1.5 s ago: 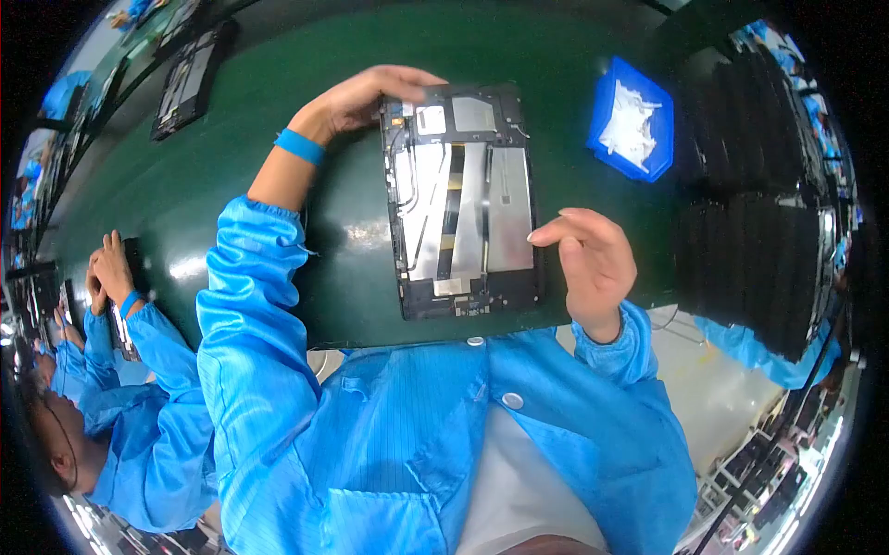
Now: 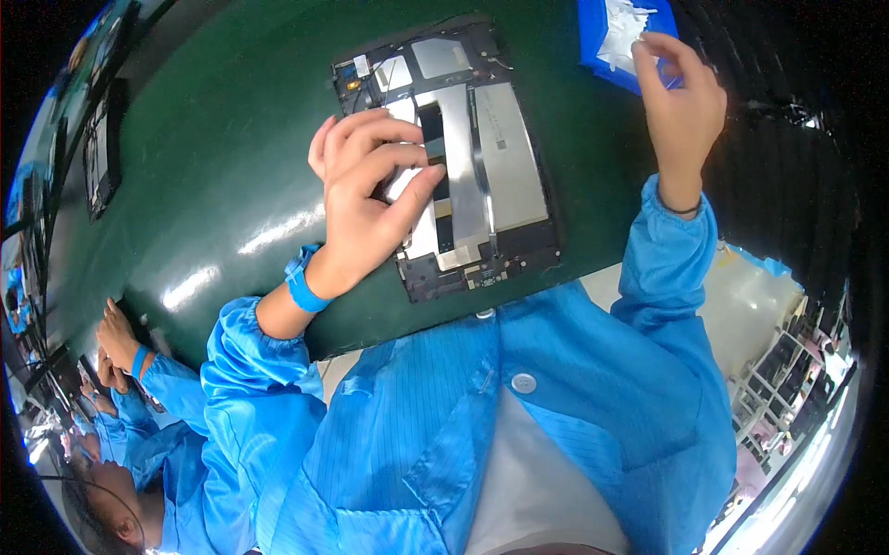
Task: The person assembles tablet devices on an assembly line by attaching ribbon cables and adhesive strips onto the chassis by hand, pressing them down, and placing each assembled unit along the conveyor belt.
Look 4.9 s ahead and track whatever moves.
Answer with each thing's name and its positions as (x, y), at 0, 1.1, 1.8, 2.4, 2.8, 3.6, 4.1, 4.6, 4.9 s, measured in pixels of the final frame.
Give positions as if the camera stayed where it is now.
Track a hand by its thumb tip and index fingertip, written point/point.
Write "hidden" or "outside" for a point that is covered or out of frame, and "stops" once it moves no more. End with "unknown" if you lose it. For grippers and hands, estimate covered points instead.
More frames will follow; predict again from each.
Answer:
open black tablet chassis: (447, 160) (447, 160) (447, 160) (447, 160) (447, 160) (447, 160) (447, 160) (432, 145) (435, 149)
left hand: (438, 183)/(425, 171) (438, 183)/(426, 150) (489, 270)/(509, 261) (479, 172)/(475, 166) (463, 170)/(463, 164) (456, 176)/(449, 169) (458, 173)/(453, 168) (419, 184)/(366, 109) (412, 262)/(366, 201)
right hand: (641, 52)/(649, 39) (488, 205)/(496, 191) (532, 218)/(526, 212) (597, 125)/(598, 108) (508, 252)/(501, 240) (504, 254)/(499, 245) (505, 257)/(501, 246) (484, 225)/(471, 165) (521, 193)/(524, 121)

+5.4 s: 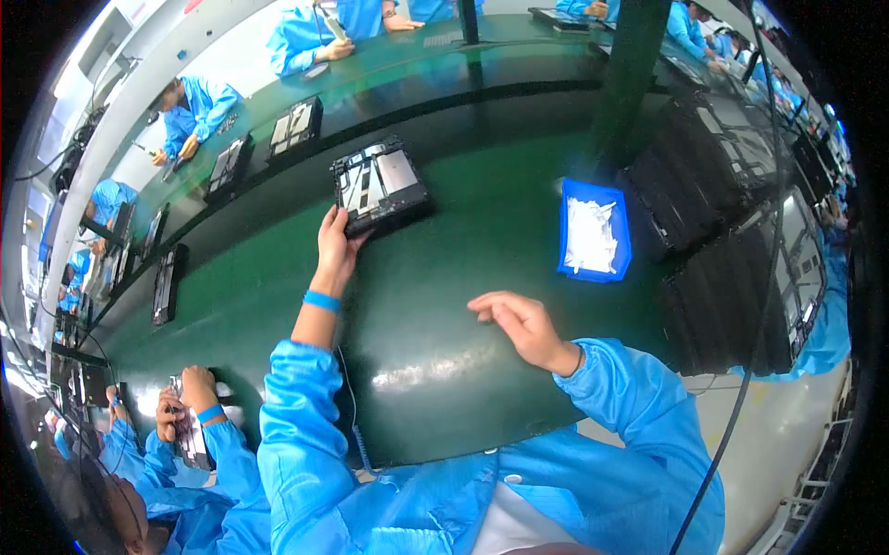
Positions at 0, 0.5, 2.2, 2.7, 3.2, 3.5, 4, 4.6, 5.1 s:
open black tablet chassis: (379, 185) (348, 173) (265, 227) stops
left hand: (344, 206)/(344, 200) (345, 202)/(328, 183) (437, 230)/(419, 237) unknown
right hand: (492, 311)/(475, 307) (451, 328)/(448, 329) (462, 335)/(458, 334) (463, 336)/(457, 333) (464, 337)/(458, 334) (463, 337)/(457, 335) (460, 337)/(456, 334) (448, 341)/(444, 340) (443, 334)/(439, 335)

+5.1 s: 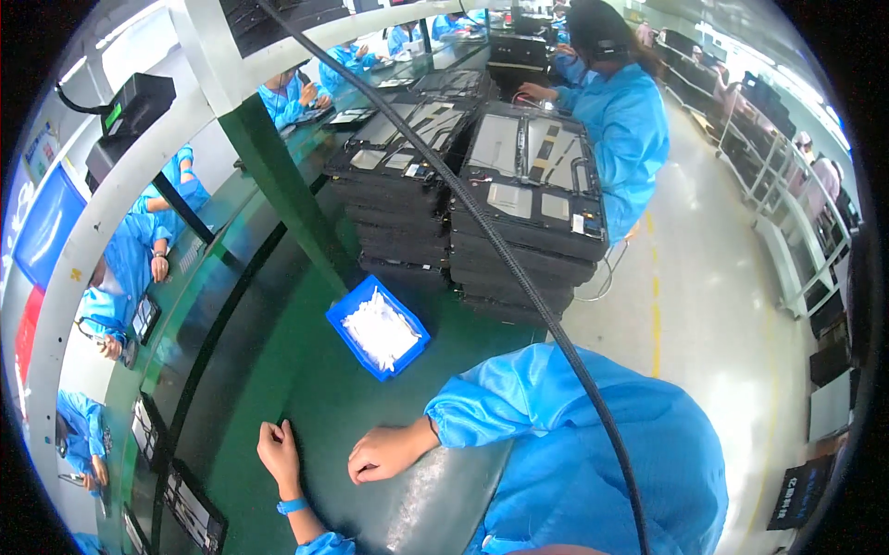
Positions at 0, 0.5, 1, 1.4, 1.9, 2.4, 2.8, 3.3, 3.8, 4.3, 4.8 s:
left hand: (284, 421)/(278, 438) (274, 422)/(274, 446) (247, 444)/(251, 436) (254, 458)/(243, 451) (259, 461)/(253, 466) (274, 425)/(275, 416) (267, 430)/(259, 413) (265, 429)/(264, 411) (274, 429)/(278, 418) stops
right hand: (363, 479)/(363, 481) (356, 478)/(354, 477) (349, 462)/(340, 470) (350, 482)/(345, 483) (361, 497)/(356, 502) (399, 482)/(364, 494) (384, 489)/(403, 489) (381, 486)/(399, 487) (386, 493)/(377, 499) (388, 494)/(382, 501) unknown

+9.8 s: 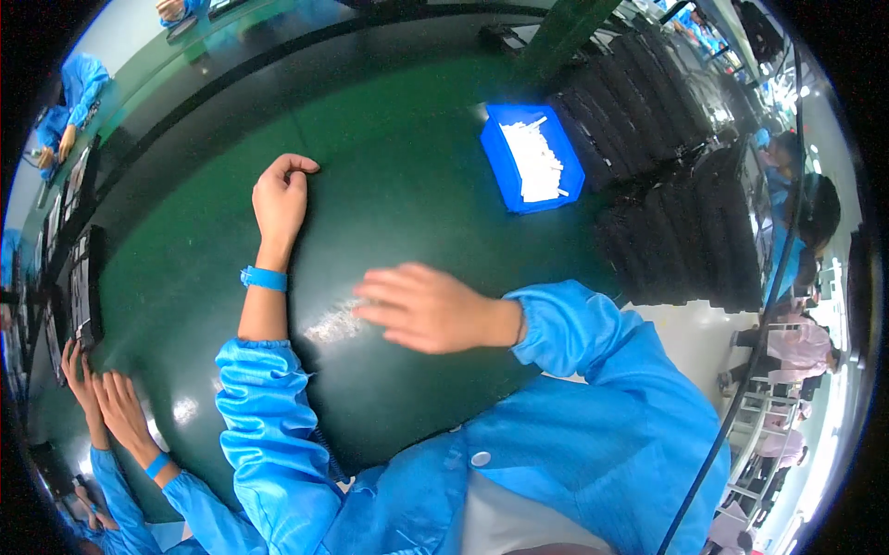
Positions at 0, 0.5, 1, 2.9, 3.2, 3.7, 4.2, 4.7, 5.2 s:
open black tablet chassis: (514, 39) (514, 39) (514, 39) (447, 43) (443, 40) (310, 92) (372, 280) (374, 292) (387, 292)
left hand: (297, 176)/(310, 167) (292, 179)/(306, 171) (295, 177)/(309, 167) (424, 59)/(414, 67) (413, 47)/(404, 52) (230, 125)/(229, 118) (300, 188)/(318, 185) (260, 285)/(251, 258) (368, 276)/(358, 258)
right hand: (391, 335)/(360, 312) (387, 351)/(359, 330) (389, 352)/(358, 330) (385, 379)/(390, 373) (389, 369)/(382, 356) (398, 360)/(369, 352) (459, 244)/(436, 228) (419, 226)/(414, 181) (420, 247)/(410, 195)

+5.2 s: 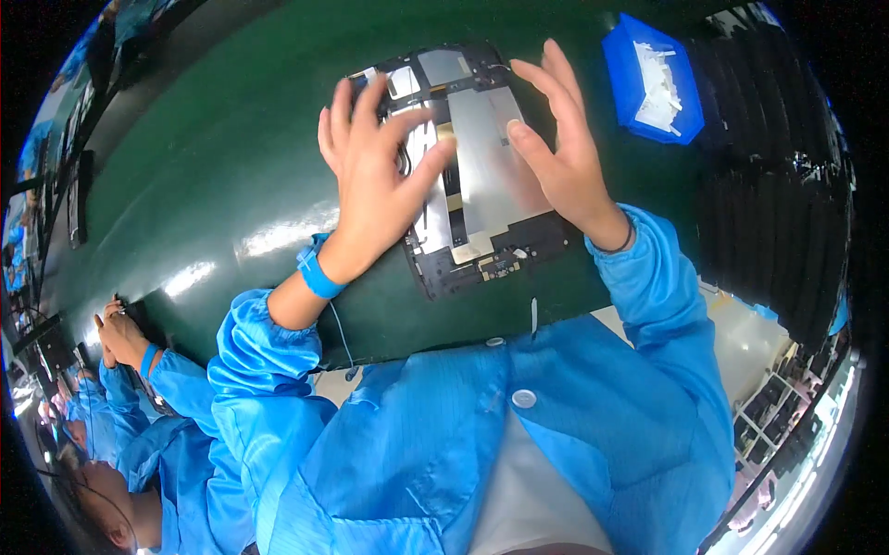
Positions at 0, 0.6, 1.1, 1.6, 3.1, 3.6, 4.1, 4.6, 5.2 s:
white adhesive backing strip: hidden (463, 255) (549, 93) hidden hidden hidden hidden hidden hidden
left hand: (441, 144)/(433, 120) (437, 255)/(453, 249) (445, 216)/(447, 213) (447, 165)/(435, 156) (464, 255)/(494, 247) (479, 275)/(505, 272) (479, 277)/(503, 273) (499, 192)/(492, 182) (480, 177)/(465, 170)
right hand: (517, 125)/(521, 63) (468, 225)/(472, 209) (569, 94)/(576, 94) (607, 132)/(591, 115) (524, 253)/(503, 239) (517, 243)/(501, 235) (525, 228)/(521, 218) (672, 119)/(674, 107) (520, 247)/(511, 233)

